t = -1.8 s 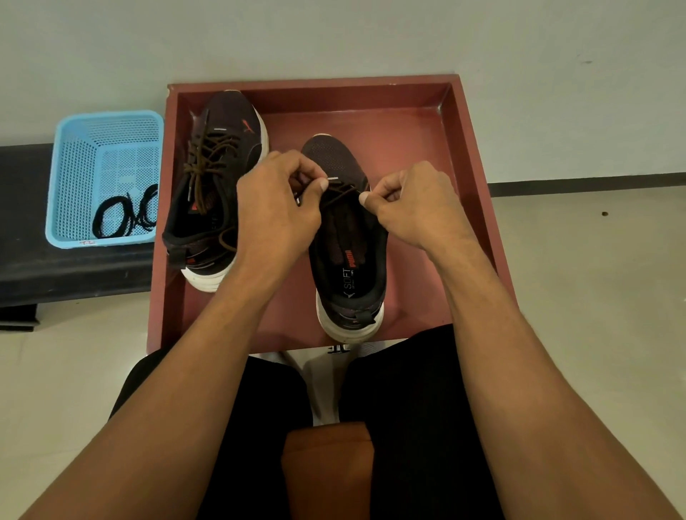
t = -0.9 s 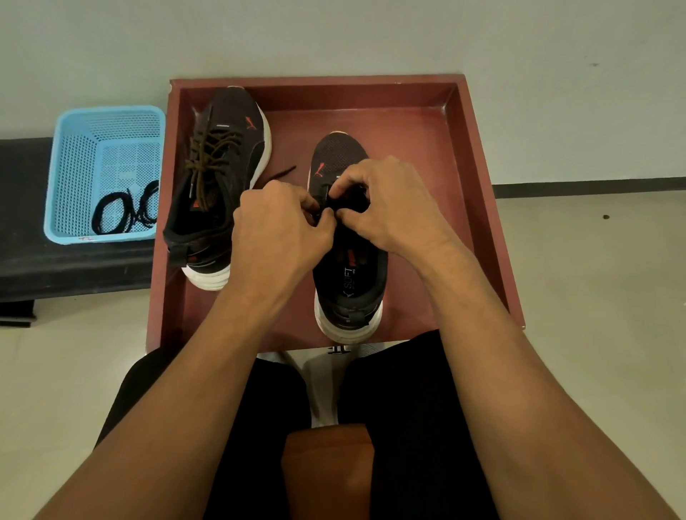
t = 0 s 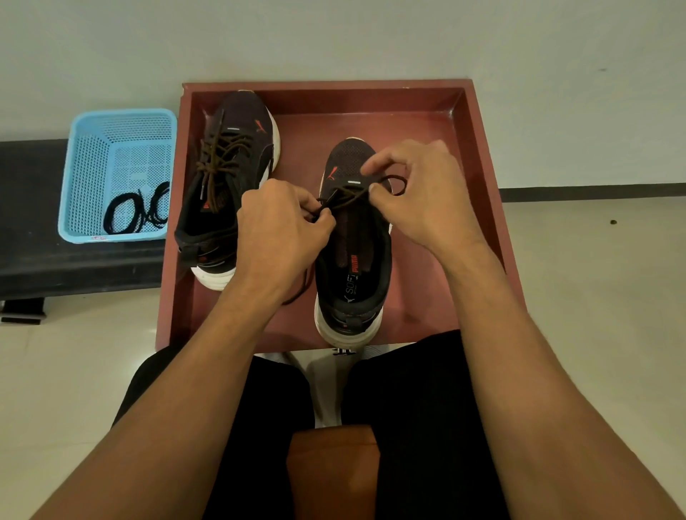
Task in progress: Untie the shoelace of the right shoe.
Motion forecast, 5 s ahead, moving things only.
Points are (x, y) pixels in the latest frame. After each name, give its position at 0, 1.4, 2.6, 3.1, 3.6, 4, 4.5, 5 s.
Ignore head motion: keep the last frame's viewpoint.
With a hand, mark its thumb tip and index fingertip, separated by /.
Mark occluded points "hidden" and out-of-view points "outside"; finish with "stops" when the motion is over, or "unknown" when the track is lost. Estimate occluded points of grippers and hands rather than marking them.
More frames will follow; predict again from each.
brown shoelace: (352, 191) (336, 199) (335, 201) (349, 192) (363, 190) (361, 192) (356, 191) (367, 197)
left hand: (328, 205)/(324, 209) (330, 200)/(326, 206) (327, 201)/(325, 204) (322, 203)/(322, 203) (352, 200)/(356, 182) (358, 197)/(351, 185) (334, 186)/(328, 187) (360, 196)/(355, 191)
right hand: (374, 184)/(365, 173) (334, 206)/(344, 199) (336, 207)/(336, 195) (390, 172)/(371, 173) (359, 194)/(379, 199) (360, 199)/(372, 200) (382, 196)/(383, 203) (373, 198)/(378, 204)

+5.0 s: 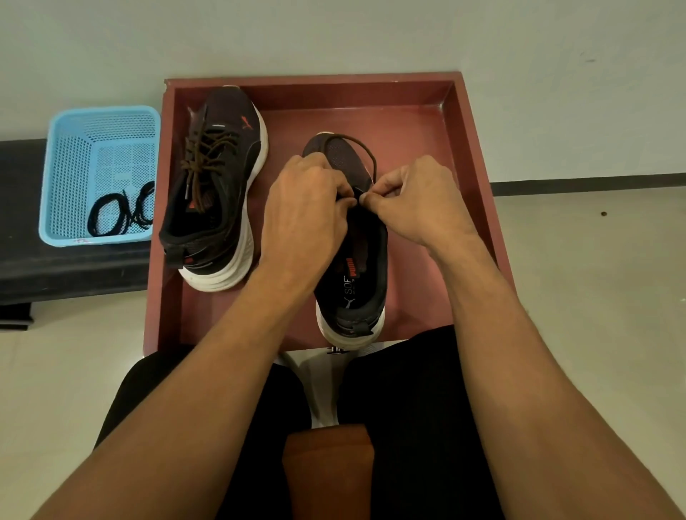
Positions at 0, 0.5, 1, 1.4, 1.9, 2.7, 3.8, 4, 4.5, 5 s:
brown shoelace: (357, 193) (333, 190) (356, 196) (343, 190) (359, 200) (366, 194) (361, 195) (359, 198) stops
left hand: (350, 193)/(344, 187) (305, 185)/(312, 173) (354, 199)/(349, 197) (328, 186)/(320, 171) (356, 201)/(350, 196) (360, 203)/(362, 186) (357, 204)/(355, 186) (355, 201)/(350, 192) (349, 200)/(348, 194) (345, 200)/(344, 196)

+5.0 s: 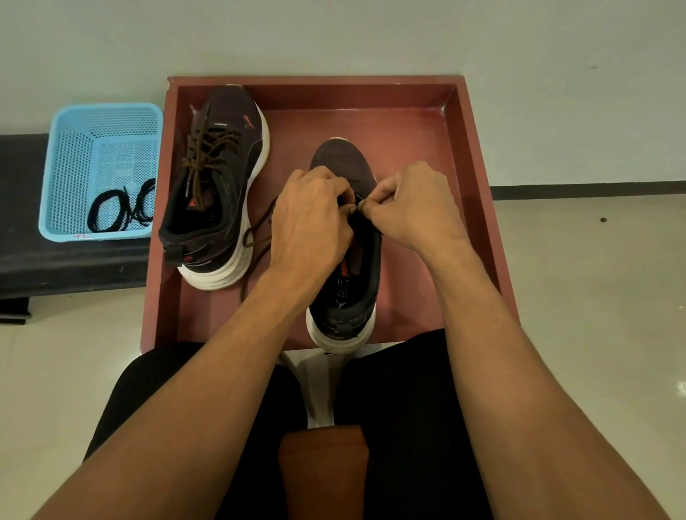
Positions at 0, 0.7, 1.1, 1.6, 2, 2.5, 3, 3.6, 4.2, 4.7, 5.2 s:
brown shoelace: (357, 204) (338, 193) (319, 197) (322, 204) (326, 192) (320, 198) (351, 192) (326, 200) (336, 192) (328, 195) (340, 192)
left hand: (345, 201)/(344, 197) (315, 170)/(313, 170) (295, 165)/(295, 158) (325, 208)/(314, 205) (308, 205)/(310, 203) (317, 201)/(315, 200) (319, 205)/(321, 202) (325, 202)/(324, 200) (323, 202)/(325, 199) (327, 199)/(326, 195) (316, 200)/(319, 198)
right hand: (364, 204)/(364, 209) (363, 203)/(368, 209) (355, 204)/(341, 184) (327, 200)/(327, 193) (353, 181)/(361, 181) (327, 198)/(326, 184) (394, 168)/(404, 175) (326, 196)/(333, 194) (349, 190)/(349, 176) (333, 189)/(341, 190) (361, 190)/(365, 176)

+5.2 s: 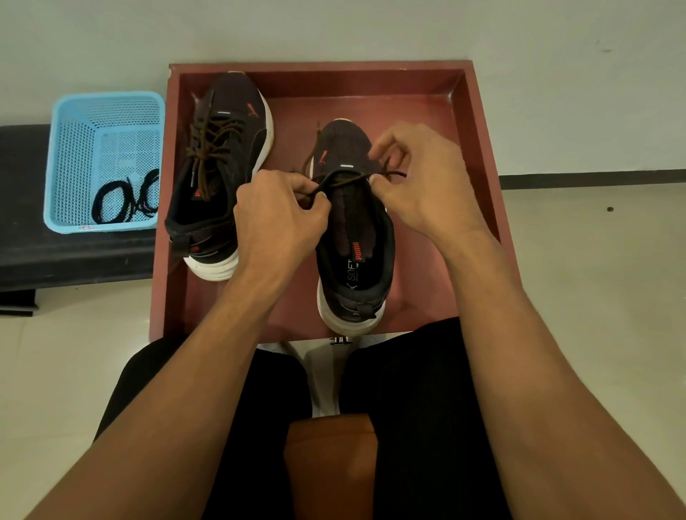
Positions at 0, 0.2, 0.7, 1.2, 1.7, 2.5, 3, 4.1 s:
brown shoelace: (346, 180) (333, 186) (347, 177) (337, 186) (345, 189) (344, 185) (393, 177) (353, 178)
left hand: (323, 189)/(325, 187) (332, 187)/(330, 185) (326, 187)/(328, 183) (335, 187)/(336, 183) (338, 191)/(340, 187) (336, 180)/(341, 173) (334, 188)/(335, 185) (327, 173)/(327, 176)
right hand: (368, 179)/(372, 164) (334, 191)/(337, 178) (378, 175)/(386, 176) (337, 190)/(341, 180) (351, 193)/(357, 193) (356, 185)/(345, 181) (410, 150)/(404, 143) (373, 182)/(372, 187)

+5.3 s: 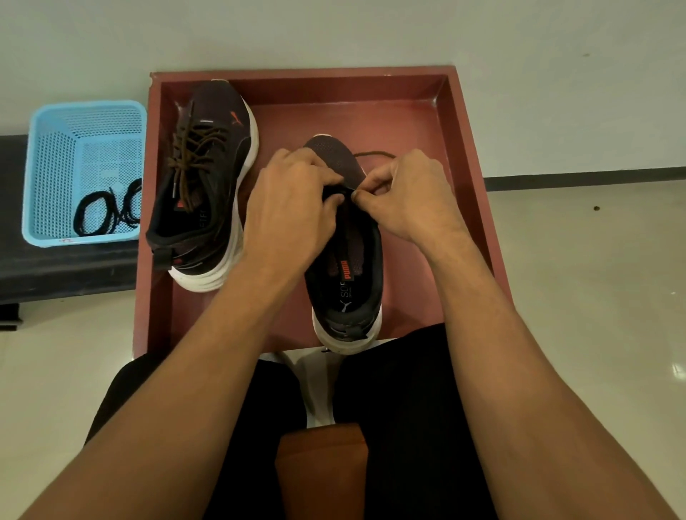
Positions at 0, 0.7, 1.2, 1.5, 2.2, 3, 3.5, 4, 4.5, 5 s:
dark sneaker with white sole: (342, 244) (341, 242) (345, 242) (346, 237) (349, 230) (349, 231) (339, 236) stops
brown shoelace: (344, 188) (341, 186) (340, 186) (336, 184) (323, 182) (331, 184) (337, 183) (315, 193) (341, 187) (347, 187)
left hand: (337, 189)/(338, 173) (324, 183)/(330, 158) (328, 180)/(326, 182) (314, 179)/(313, 167) (298, 165)/(294, 168) (311, 175)/(309, 177) (334, 183)/(332, 175) (301, 173)/(301, 165) (332, 188)/(330, 187) (346, 195)/(341, 179)
right hand: (358, 192)/(356, 195) (360, 192)/(357, 196) (360, 188)/(358, 190) (368, 187)/(367, 188) (371, 183)/(369, 185) (372, 183)/(369, 185) (355, 183)/(355, 186) (371, 186)/(369, 188) (358, 188)/(359, 191) (360, 187)/(359, 190)

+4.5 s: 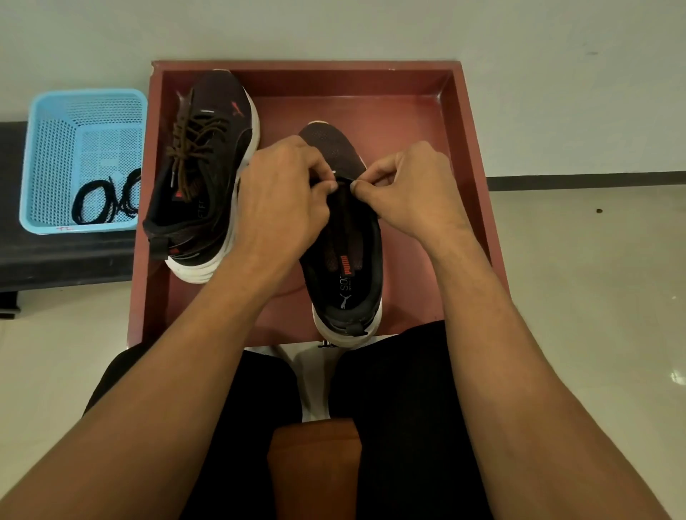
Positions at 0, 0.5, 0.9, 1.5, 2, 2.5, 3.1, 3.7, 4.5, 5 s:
brown shoelace: (341, 180) (347, 181) (340, 178) (295, 197) (293, 205) (313, 187) (341, 162) (316, 170) (315, 165) (346, 175)
left hand: (332, 181)/(330, 180) (346, 189)/(342, 172) (322, 169)/(320, 170) (298, 144)/(294, 147) (281, 187)/(279, 185) (335, 208)/(305, 215) (301, 213)/(289, 211) (306, 215)/(293, 218) (306, 208)/(296, 214) (302, 212)/(294, 219)
right hand: (358, 182)/(359, 185) (360, 181)/(360, 184) (369, 181)/(367, 184) (366, 185)/(368, 188) (347, 180)/(346, 161) (327, 185)/(328, 178) (373, 136)/(378, 139) (327, 182)/(330, 178) (326, 181)/(330, 172) (405, 157)/(405, 158)

